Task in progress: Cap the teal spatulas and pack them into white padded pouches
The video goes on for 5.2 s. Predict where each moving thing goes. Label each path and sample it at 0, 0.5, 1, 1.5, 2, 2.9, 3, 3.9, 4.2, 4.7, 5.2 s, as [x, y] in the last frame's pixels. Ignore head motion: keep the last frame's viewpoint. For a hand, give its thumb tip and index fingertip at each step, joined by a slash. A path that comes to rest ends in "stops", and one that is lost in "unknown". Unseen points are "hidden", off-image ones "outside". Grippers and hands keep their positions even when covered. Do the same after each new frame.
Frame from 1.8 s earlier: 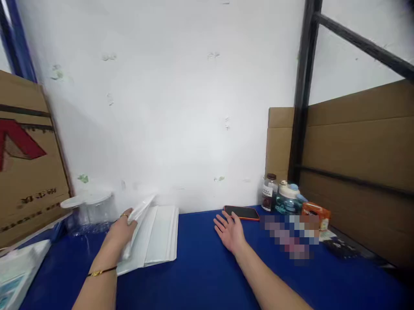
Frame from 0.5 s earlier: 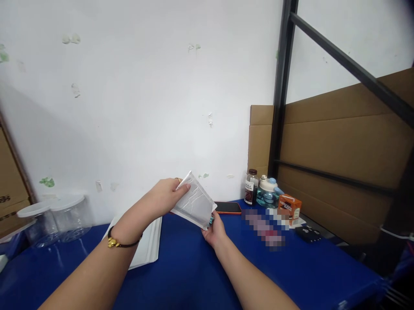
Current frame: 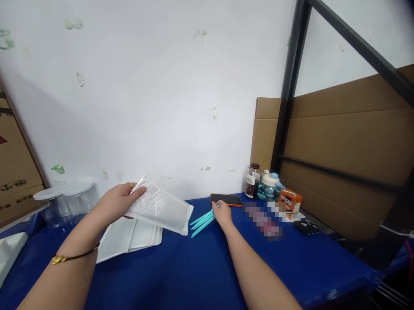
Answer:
white padded pouch: [160, 208] [162, 200] [164, 192] [162, 193] [170, 195] [189, 204] stops
bunch of teal spatulas: [202, 222] [197, 236] [200, 235] [200, 235] [200, 235] [200, 235] [200, 235] [204, 222] [206, 227] [202, 233] [191, 235]
right hand: [212, 202]/[215, 209] [205, 212]/[208, 215] [190, 223]/[188, 215] [189, 220]/[188, 219] [199, 201]/[197, 196] [228, 210]/[221, 209] [228, 212]/[222, 210] [227, 212]/[222, 205] [224, 210]/[221, 201] [216, 213]/[211, 205] [202, 244]/[197, 226]

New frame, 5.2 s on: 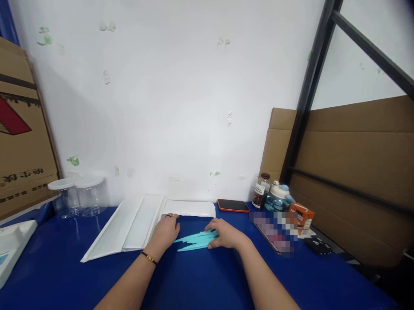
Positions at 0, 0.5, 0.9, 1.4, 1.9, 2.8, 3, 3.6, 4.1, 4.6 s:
bunch of teal spatulas: [198, 240] [200, 239] [209, 239] [209, 249] stops
left hand: [178, 222]/[179, 218] [192, 221]/[195, 217] [203, 245]/[203, 232] [193, 240]/[193, 240] [195, 224]/[195, 225] [193, 229]/[193, 232] [193, 227]/[194, 227] [195, 233]/[195, 236] [196, 231]/[195, 235] [190, 228]/[190, 232]
right hand: [210, 251]/[205, 232] [210, 250]/[205, 231] [224, 243]/[214, 226] [210, 236]/[207, 234] [218, 222]/[217, 222] [218, 228]/[217, 230] [218, 227]/[216, 227] [216, 233]/[213, 234] [213, 232]/[212, 233] [220, 229]/[217, 230]

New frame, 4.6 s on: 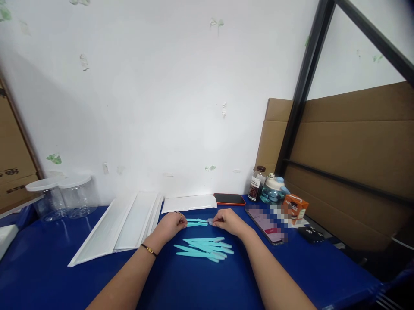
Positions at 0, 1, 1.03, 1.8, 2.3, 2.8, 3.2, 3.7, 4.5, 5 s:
teal spatula: hidden hidden hidden hidden hidden [192, 261] [192, 261] [192, 261] [199, 262] [194, 236]
left hand: [185, 225]/[186, 228] [190, 227]/[189, 232] [189, 226]/[189, 231] [197, 233]/[195, 237] [198, 237]/[197, 236] [198, 234]/[195, 239] [189, 230]/[188, 230] [196, 243]/[196, 244] [202, 269]/[198, 260] [190, 238]/[189, 237]
right hand: [215, 224]/[213, 225] [218, 229]/[216, 229] [218, 228]/[216, 228] [215, 236]/[214, 235] [223, 250]/[223, 244] [216, 238]/[215, 236] [219, 236]/[215, 231] [216, 243]/[212, 243] [219, 270]/[215, 258] [220, 238]/[219, 234]

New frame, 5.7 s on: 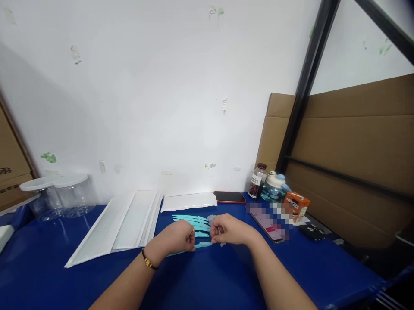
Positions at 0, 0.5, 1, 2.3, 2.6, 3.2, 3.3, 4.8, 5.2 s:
bunch of teal spatulas: [195, 224] [195, 224] [196, 231] [187, 239] stops
teal spatula: [193, 247] [191, 251] [191, 255] [187, 274] stops
left hand: [193, 251]/[192, 250] [196, 245]/[195, 244] [200, 240]/[197, 218] [185, 216]/[186, 219] [187, 216]/[187, 219] [191, 220]/[190, 218] [190, 222]/[190, 220] [190, 232]/[189, 234] [187, 221]/[186, 224]
right hand: [214, 246]/[212, 242] [221, 237]/[219, 233] [209, 227]/[208, 211] [211, 215]/[212, 213] [208, 216]/[210, 213] [208, 215]/[207, 214] [211, 217]/[210, 216] [208, 226]/[209, 225] [208, 220]/[207, 218]

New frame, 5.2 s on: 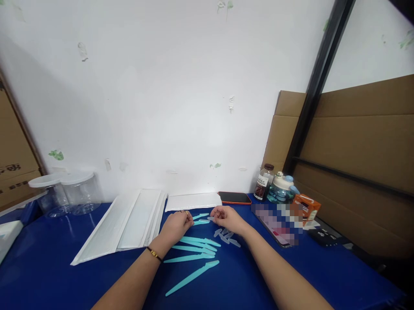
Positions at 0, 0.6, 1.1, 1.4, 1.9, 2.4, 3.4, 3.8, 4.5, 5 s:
left hand: [192, 222]/[191, 224] [193, 219]/[191, 222] [196, 222]/[195, 224] [198, 236]/[197, 233] [194, 226]/[193, 227] [200, 228]/[199, 226] [195, 234]/[193, 234] [195, 234]/[192, 234] [194, 232]/[192, 232] [196, 241]/[194, 241]
right hand: [214, 221]/[212, 218] [213, 208]/[214, 215] [211, 214]/[211, 219] [217, 236]/[217, 232] [219, 225]/[215, 227] [216, 226]/[213, 225] [220, 236]/[220, 236] [219, 236]/[219, 236] [215, 229]/[214, 230] [220, 233]/[219, 231]

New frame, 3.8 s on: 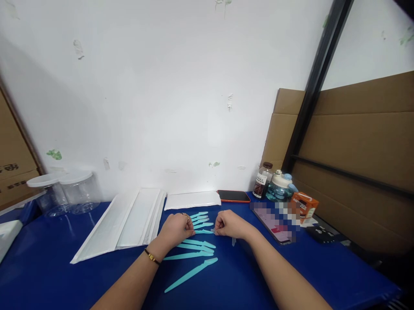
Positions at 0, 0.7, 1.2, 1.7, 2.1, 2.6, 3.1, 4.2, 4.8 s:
teal spatula: [189, 255] [189, 255] [189, 255] [189, 255] [189, 255] [189, 255] [189, 255] [189, 255] [196, 239]
left hand: [194, 232]/[191, 232] [193, 231]/[190, 230] [194, 239]/[192, 239] [194, 232]/[191, 233] [191, 231]/[189, 232] [194, 228]/[193, 226] [191, 238]/[190, 238] [197, 254]/[194, 246] [193, 242]/[192, 241]
right hand: [217, 234]/[217, 234] [214, 227]/[212, 229] [219, 231]/[218, 229] [212, 233]/[211, 232] [220, 229]/[218, 229] [222, 223]/[219, 223] [222, 235]/[220, 232] [234, 229]/[229, 226] [218, 242]/[216, 238]

